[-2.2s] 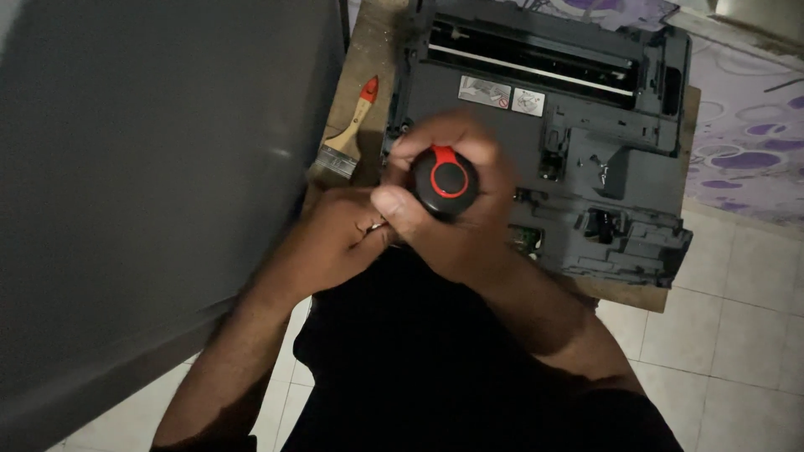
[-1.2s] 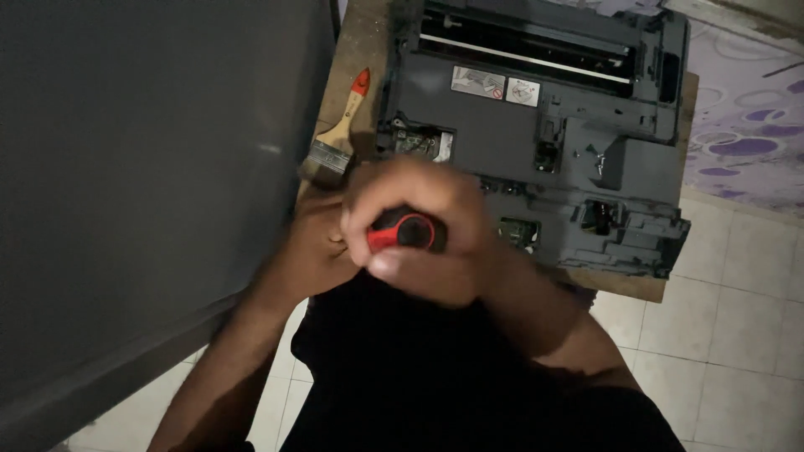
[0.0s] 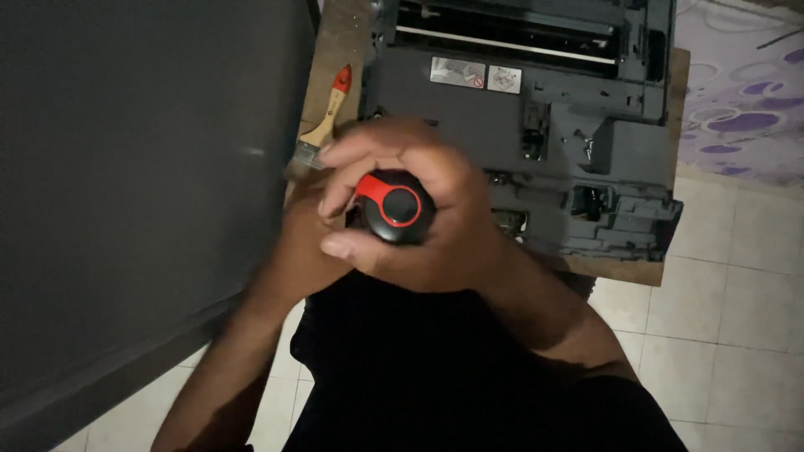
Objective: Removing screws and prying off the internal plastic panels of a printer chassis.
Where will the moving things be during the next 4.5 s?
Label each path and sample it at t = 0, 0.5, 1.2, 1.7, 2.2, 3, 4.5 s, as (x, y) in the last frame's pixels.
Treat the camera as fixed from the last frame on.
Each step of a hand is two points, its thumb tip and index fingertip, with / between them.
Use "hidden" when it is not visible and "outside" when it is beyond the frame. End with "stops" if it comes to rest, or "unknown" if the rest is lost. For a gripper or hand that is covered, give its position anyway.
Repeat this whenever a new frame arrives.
red and black screwdriver: (393, 207) (394, 202) (392, 199) (409, 211) (438, 247) (660, 243) (673, 192)
left hand: (367, 209)/(364, 213) (354, 235)/(352, 246) (390, 222)/(378, 199) (364, 214)/(366, 223) (365, 223)/(361, 224) (372, 227)/(353, 219) (359, 236)/(344, 233)
right hand: (324, 244)/(328, 158) (332, 248)/(335, 134) (331, 270)/(355, 129) (342, 244)/(364, 142) (365, 270)/(383, 206) (719, 248)/outside (664, 178)/(682, 167)

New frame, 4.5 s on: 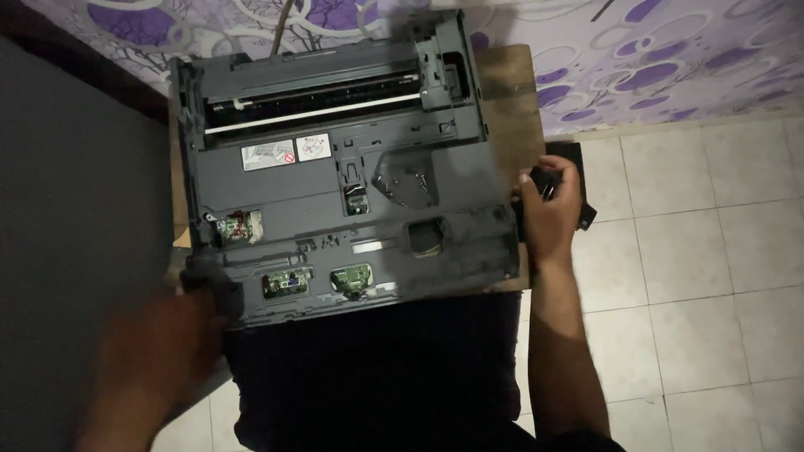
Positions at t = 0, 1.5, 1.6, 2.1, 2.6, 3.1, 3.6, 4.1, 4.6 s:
red and black screwdriver: (540, 188) (523, 189) stops
left hand: (218, 331)/(208, 329) (221, 327)/(206, 332) (224, 331)/(203, 337) (219, 330)/(204, 335) (220, 328)/(203, 345) (221, 333)/(220, 334) (217, 324)/(201, 341) (221, 330)/(214, 335) (261, 287)/(260, 295)
right hand: (525, 177)/(541, 161) (509, 185)/(523, 153) stops

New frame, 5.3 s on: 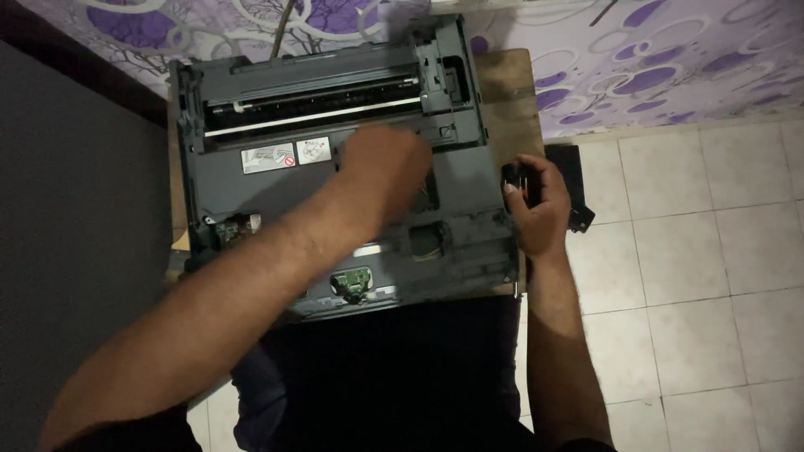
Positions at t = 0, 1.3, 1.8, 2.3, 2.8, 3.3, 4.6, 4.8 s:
left hand: (404, 179)/(401, 182) (427, 181)/(413, 193) (431, 198)/(426, 185) (426, 201)/(421, 181) (412, 195)/(402, 209) (413, 184)/(408, 194) (404, 148)/(417, 140) (415, 148)/(413, 167)

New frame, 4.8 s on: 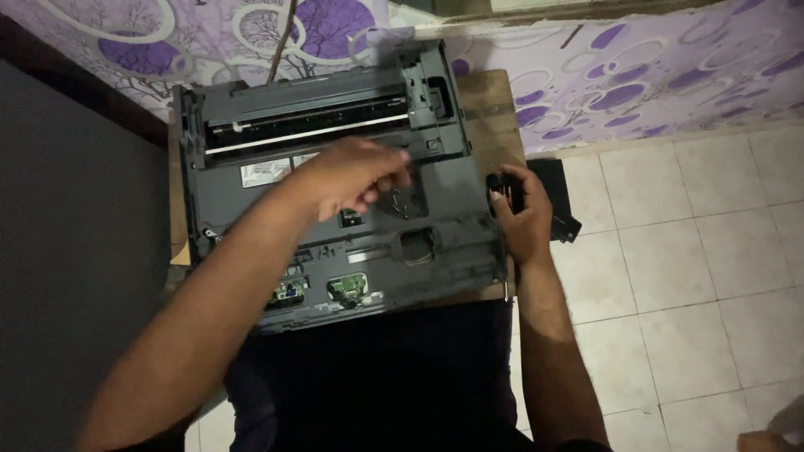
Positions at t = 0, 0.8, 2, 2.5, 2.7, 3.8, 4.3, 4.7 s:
left hand: (404, 156)/(402, 175) (404, 174)/(395, 166) (394, 188)/(384, 197) (413, 195)/(401, 204) (406, 189)/(392, 200) (435, 199)/(411, 207) (418, 206)/(406, 210) (419, 190)/(408, 199)

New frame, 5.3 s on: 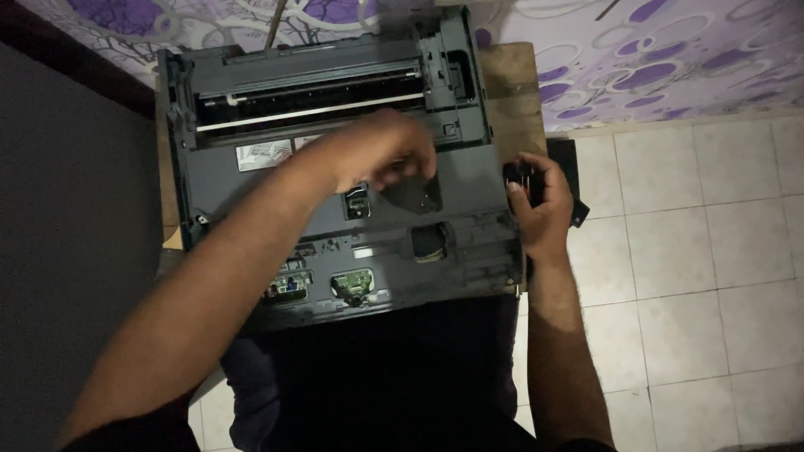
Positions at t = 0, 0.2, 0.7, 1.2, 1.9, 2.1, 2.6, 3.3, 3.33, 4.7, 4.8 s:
left hand: (435, 160)/(431, 172) (433, 191)/(417, 189) (432, 187)/(419, 186) (424, 184)/(405, 193) (426, 160)/(412, 167) (431, 174)/(429, 185) (417, 180)/(410, 187) (428, 153)/(427, 182) (428, 164)/(423, 186) (107, 137)/(110, 145) (131, 152)/(150, 145)

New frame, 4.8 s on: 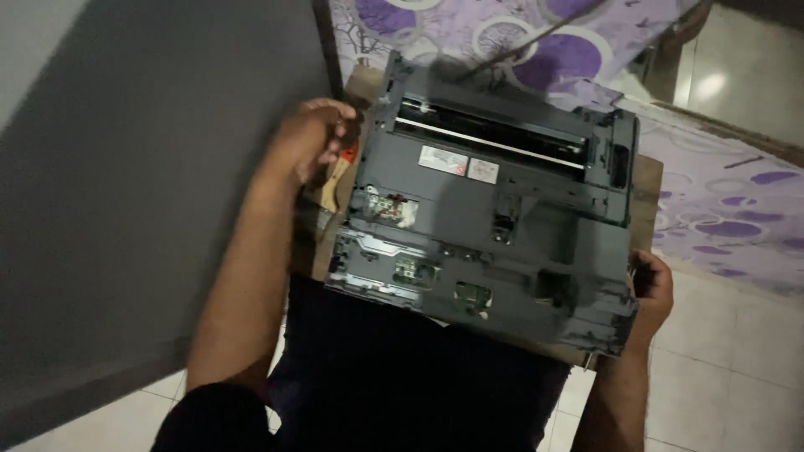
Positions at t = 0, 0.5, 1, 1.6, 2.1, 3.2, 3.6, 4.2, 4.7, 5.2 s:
red and black screwdriver: (639, 279) (644, 280) hidden hidden hidden (668, 331) (670, 329) (750, 375) (571, 182) (381, 94)
gray printer chassis: (490, 207) (490, 207) (490, 207) (487, 207) (486, 207) (510, 225) (521, 219) (497, 206) stops
left hand: (336, 114)/(352, 116) (358, 104)/(368, 108) (361, 117)/(357, 139) (358, 158)/(376, 140) (352, 146)/(370, 133) (387, 180)/(393, 166) (383, 152)/(403, 143) (379, 162)/(388, 152) (375, 132)/(384, 128) (384, 111)/(384, 115)
right hand: (623, 270)/(641, 253) (643, 269)/(643, 251) (682, 299)/(709, 274) (626, 289)/(628, 251) (615, 301)/(625, 274) (683, 329)/(662, 303) (678, 332)/(676, 302) (787, 365)/(782, 341) (584, 208)/(578, 165) (384, 88)/(383, 71)

